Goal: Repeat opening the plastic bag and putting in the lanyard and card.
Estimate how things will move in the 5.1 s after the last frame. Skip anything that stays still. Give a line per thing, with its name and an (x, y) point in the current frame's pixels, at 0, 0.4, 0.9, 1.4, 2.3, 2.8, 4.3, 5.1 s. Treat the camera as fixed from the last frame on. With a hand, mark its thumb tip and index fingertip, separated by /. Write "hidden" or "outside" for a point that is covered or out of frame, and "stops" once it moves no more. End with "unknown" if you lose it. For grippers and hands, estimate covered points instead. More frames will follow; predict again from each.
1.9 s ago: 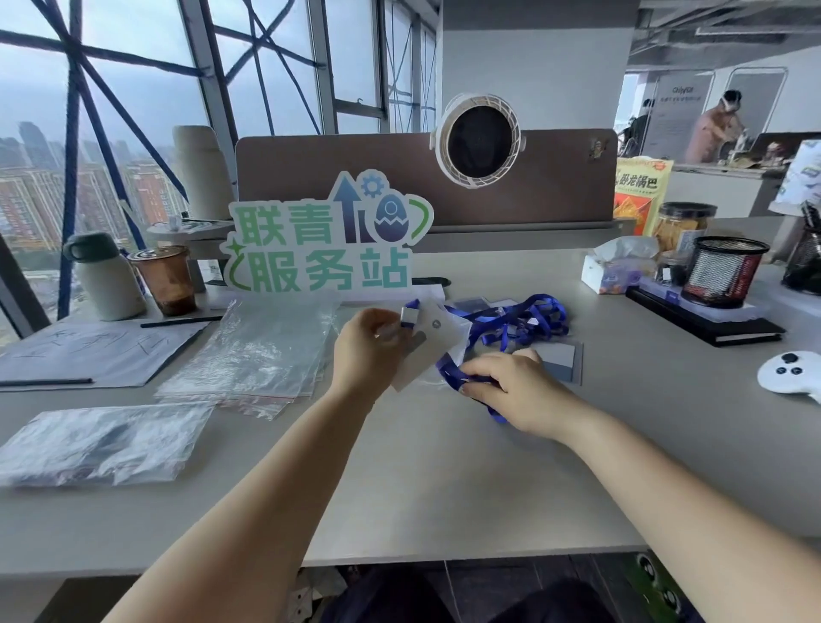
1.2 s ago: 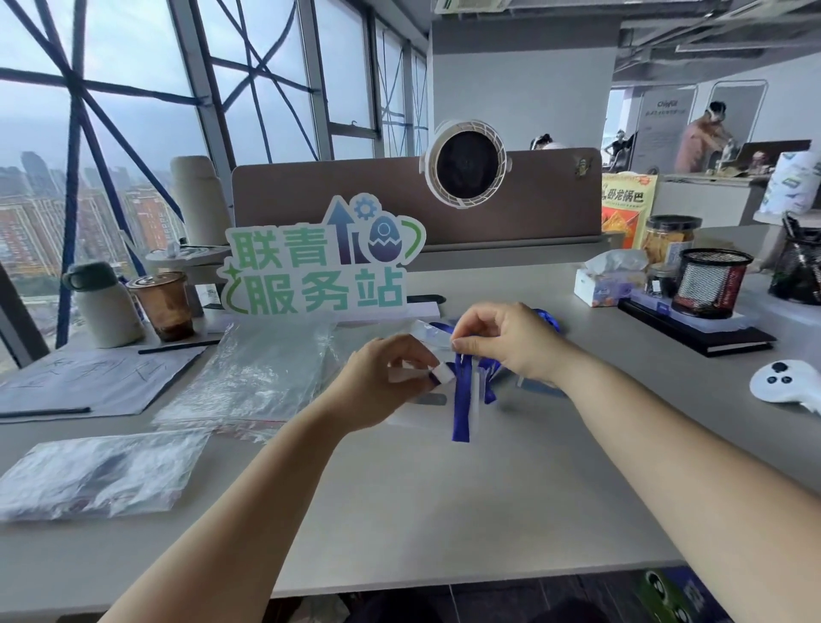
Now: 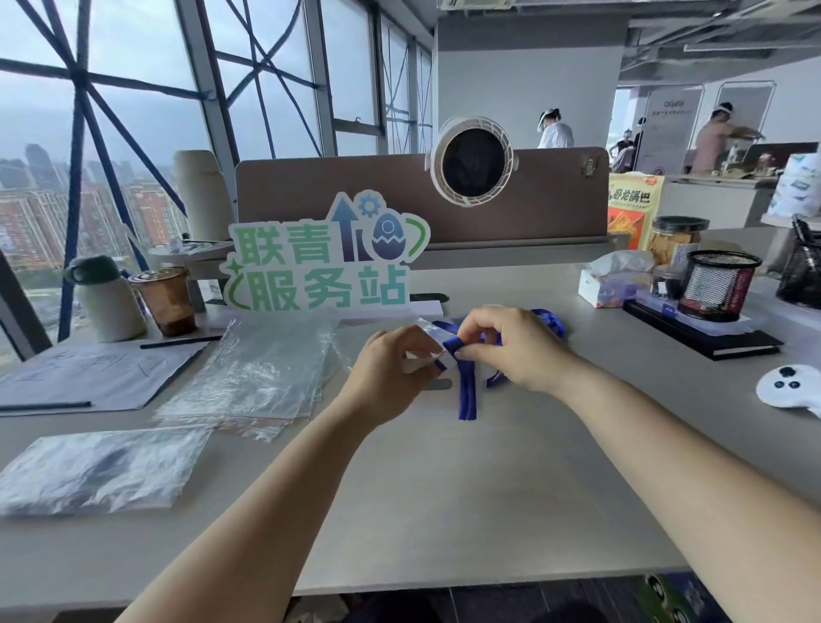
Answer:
card holder with blue lanyard: (459, 370) (462, 374) (475, 391) (478, 391) (443, 396) (436, 401) (491, 398) (432, 402)
clear zip bag: (366, 344) (366, 344) (399, 347) (411, 346) (414, 355) (415, 364) (484, 301) (457, 308)
left hand: (439, 363)/(439, 347) (445, 370)/(434, 345) (408, 368)/(407, 349) (411, 344)/(398, 344) (419, 364)/(431, 365) (433, 416)/(426, 391) (393, 185)/(405, 179) (427, 226)/(406, 224)
right hand: (456, 349)/(457, 344) (464, 357)/(460, 365) (490, 363)/(494, 374) (491, 362)/(496, 371) (464, 387)/(453, 386) (493, 358)/(472, 352) (512, 157)/(508, 159) (496, 204)/(522, 160)

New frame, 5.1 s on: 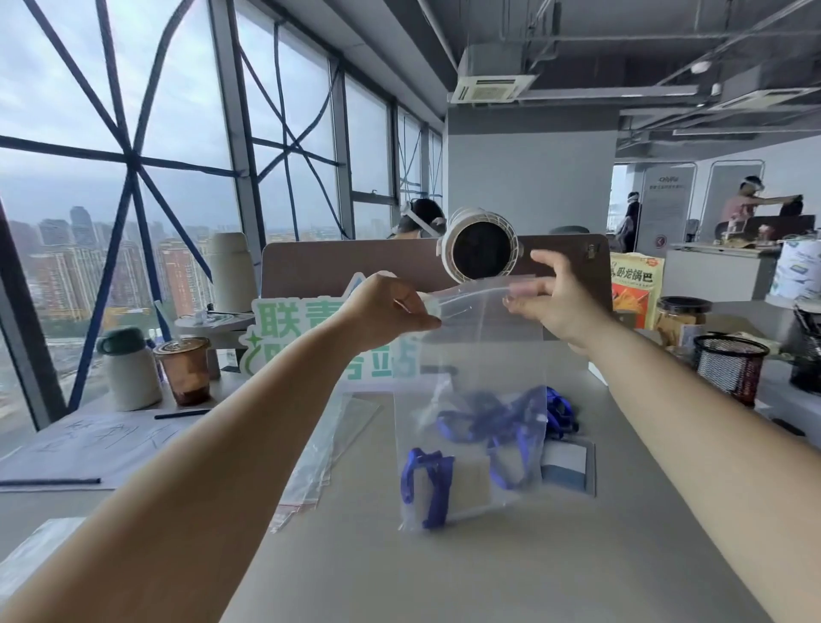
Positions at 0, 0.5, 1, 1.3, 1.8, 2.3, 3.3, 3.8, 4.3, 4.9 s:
card holder with blue lanyard: (443, 488) (432, 469) (441, 429) (428, 377) (425, 439) stops
clear zip bag: (468, 405) (458, 390) (464, 350) (447, 312) (464, 499) (457, 503) (464, 532) (456, 502) (455, 504) (455, 529)
left hand: (439, 321)/(420, 318) (410, 288)/(400, 296) (394, 268)/(393, 259) (380, 244)/(383, 243) (384, 564)/(393, 556) (418, 556)/(419, 518) (439, 440)/(437, 417) (441, 494)/(446, 461) (440, 548)/(450, 504) (455, 621)/(469, 572)
right hand: (504, 300)/(527, 260) (493, 338)/(500, 332) (498, 280)/(500, 279) (504, 251)/(501, 247) (566, 515)/(534, 520) (497, 546)/(503, 487) (450, 439)/(451, 413) (466, 488)/(456, 458) (492, 535)/(471, 495) (491, 607)/(459, 570)

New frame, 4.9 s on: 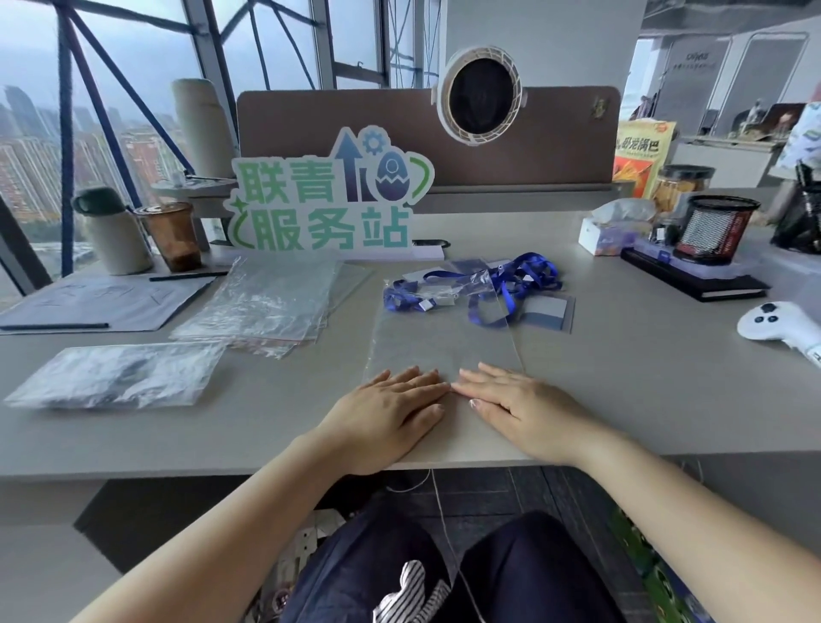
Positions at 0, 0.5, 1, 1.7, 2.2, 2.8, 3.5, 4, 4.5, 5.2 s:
card holder with blue lanyard: (416, 295) (416, 295) (416, 295) (416, 295) (416, 295) (424, 320) stops
clear zip bag: (443, 344) (443, 340) (441, 342) (446, 343) (449, 346) (457, 348) (453, 347) (463, 351) (456, 343) (464, 348)
left hand: (441, 406)/(454, 378) (425, 404)/(439, 381) (370, 394)/(383, 384) (369, 392)/(380, 387) (407, 425)/(399, 373) (381, 353)/(379, 356) (416, 367)/(416, 360) (394, 365)/(383, 338) (398, 339)/(392, 322) (420, 374)/(396, 340)
right hand: (472, 399)/(446, 377) (481, 398)/(454, 383) (520, 398)/(495, 384) (524, 388)/(514, 382) (525, 401)/(518, 390) (520, 338)/(523, 339) (517, 363)/(519, 327) (535, 353)/(545, 331) (515, 346)/(526, 326) (526, 376)/(541, 378)

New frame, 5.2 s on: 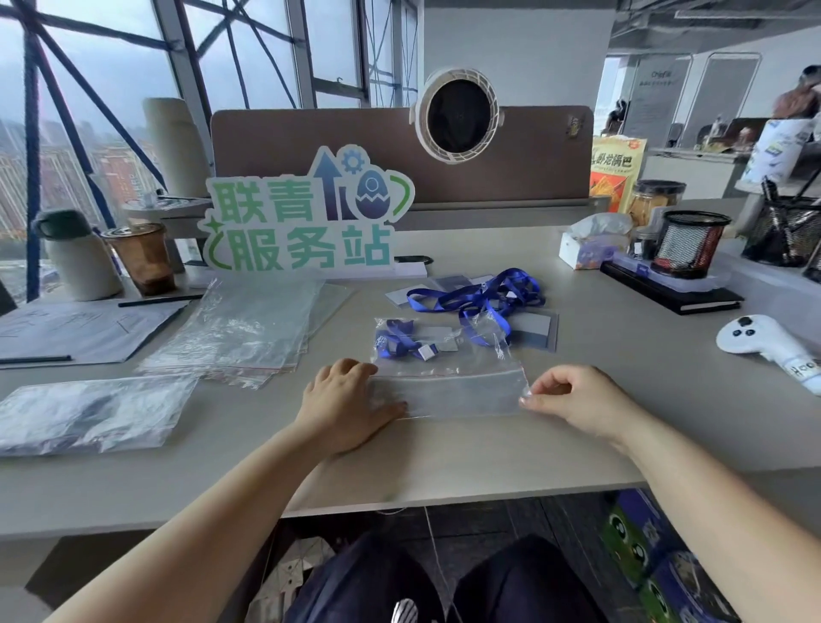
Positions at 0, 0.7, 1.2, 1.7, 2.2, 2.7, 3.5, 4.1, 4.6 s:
card holder with blue lanyard: (410, 340) (410, 340) (410, 340) (414, 351) (421, 361) (415, 341) hidden hidden hidden
clear zip bag: (449, 372) (446, 366) (449, 370) (453, 367) (453, 366) (449, 352) (155, 413) (81, 429) (81, 429)
left hand: (405, 401)/(379, 365) (386, 374)/(374, 343) (419, 427)/(402, 383) (402, 376)/(394, 364) (397, 346)/(379, 354) (386, 337)/(378, 336) (27, 389)/(29, 395) (196, 342)/(192, 320) (269, 362)/(280, 359)
right hand: (514, 400)/(529, 401) (519, 374)/(525, 365) (521, 399)/(508, 383) (510, 382)/(508, 379) (498, 348)/(521, 357) (494, 334)/(506, 331) (153, 395)/(186, 352) (273, 352)/(291, 328) (389, 360)/(400, 341)

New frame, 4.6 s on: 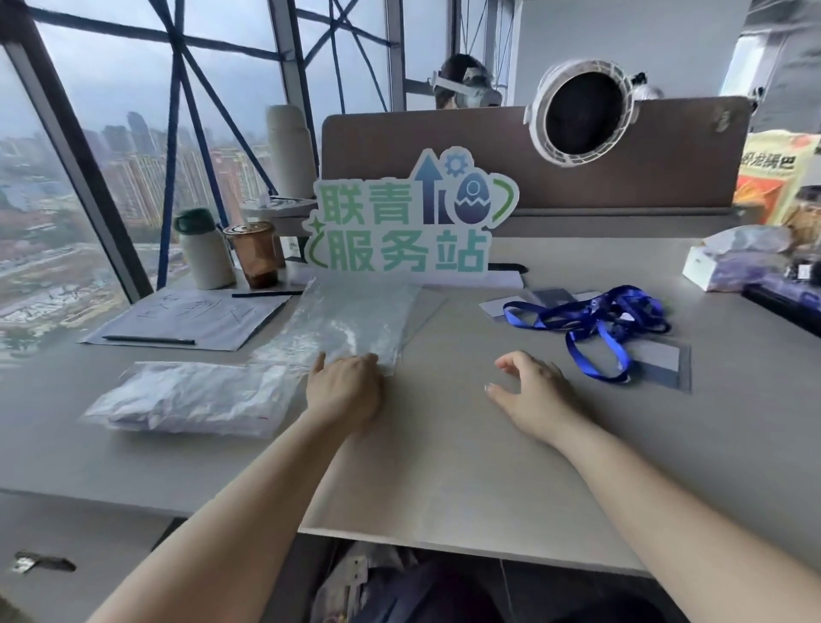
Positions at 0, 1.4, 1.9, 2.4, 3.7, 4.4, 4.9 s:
clear zip bag: (349, 328) (469, 321) (474, 325) (483, 322) (429, 315) (423, 314) (423, 314)
clear card holder with grey-white card: (657, 362) (657, 362) (657, 362) (657, 362) (657, 362) (621, 389) (587, 395)
blue lanyard: hidden hidden hidden hidden hidden (603, 325) (587, 321)
left hand: (366, 369)/(375, 366) (492, 347)/(495, 346) (495, 364)/(505, 365) (514, 362)/(511, 356) (421, 307)/(426, 303) (608, 397)/(605, 377) (599, 389)/(578, 370)
right hand: (488, 382)/(499, 361) (543, 315)/(538, 337) (540, 333)/(536, 350) (519, 347)/(521, 359) (555, 335)/(559, 338) (667, 387)/(652, 378) (629, 320)/(616, 320)

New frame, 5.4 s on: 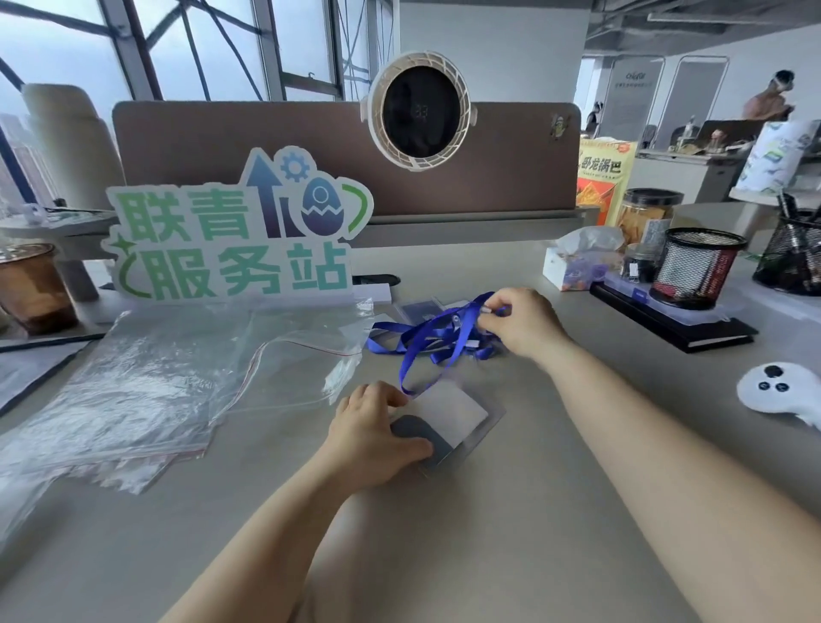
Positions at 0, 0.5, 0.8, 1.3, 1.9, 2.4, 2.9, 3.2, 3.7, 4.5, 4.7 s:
clear card holder with grey-white card: (443, 421) (393, 333) (388, 339) (388, 352) (391, 385) (402, 397) (342, 341) (372, 379) (376, 373) (393, 400) (393, 402)
blue lanyard: (449, 334) (478, 335) (458, 370) (456, 381) (441, 382) (468, 415) (404, 389) (409, 404) (392, 373) (414, 415) (415, 413)
left hand: (427, 443)/(406, 401) (362, 331)/(354, 327) (356, 349)/(339, 318) (348, 371)/(367, 326) (388, 353)/(375, 341) (412, 393)/(388, 356) (343, 334)/(299, 318) (370, 375)/(345, 336) (365, 371)/(340, 334) (389, 396)/(377, 355) (390, 399)/(376, 358)
right hand: (478, 314)/(482, 316) (498, 263)/(497, 261) (464, 333)/(457, 333) (440, 365)/(437, 367) (431, 374)/(430, 373) (443, 360)/(440, 352) (408, 401)/(408, 413) (405, 385)/(411, 385) (450, 341)/(440, 335) (412, 386)/(431, 368) (410, 387)/(414, 373)

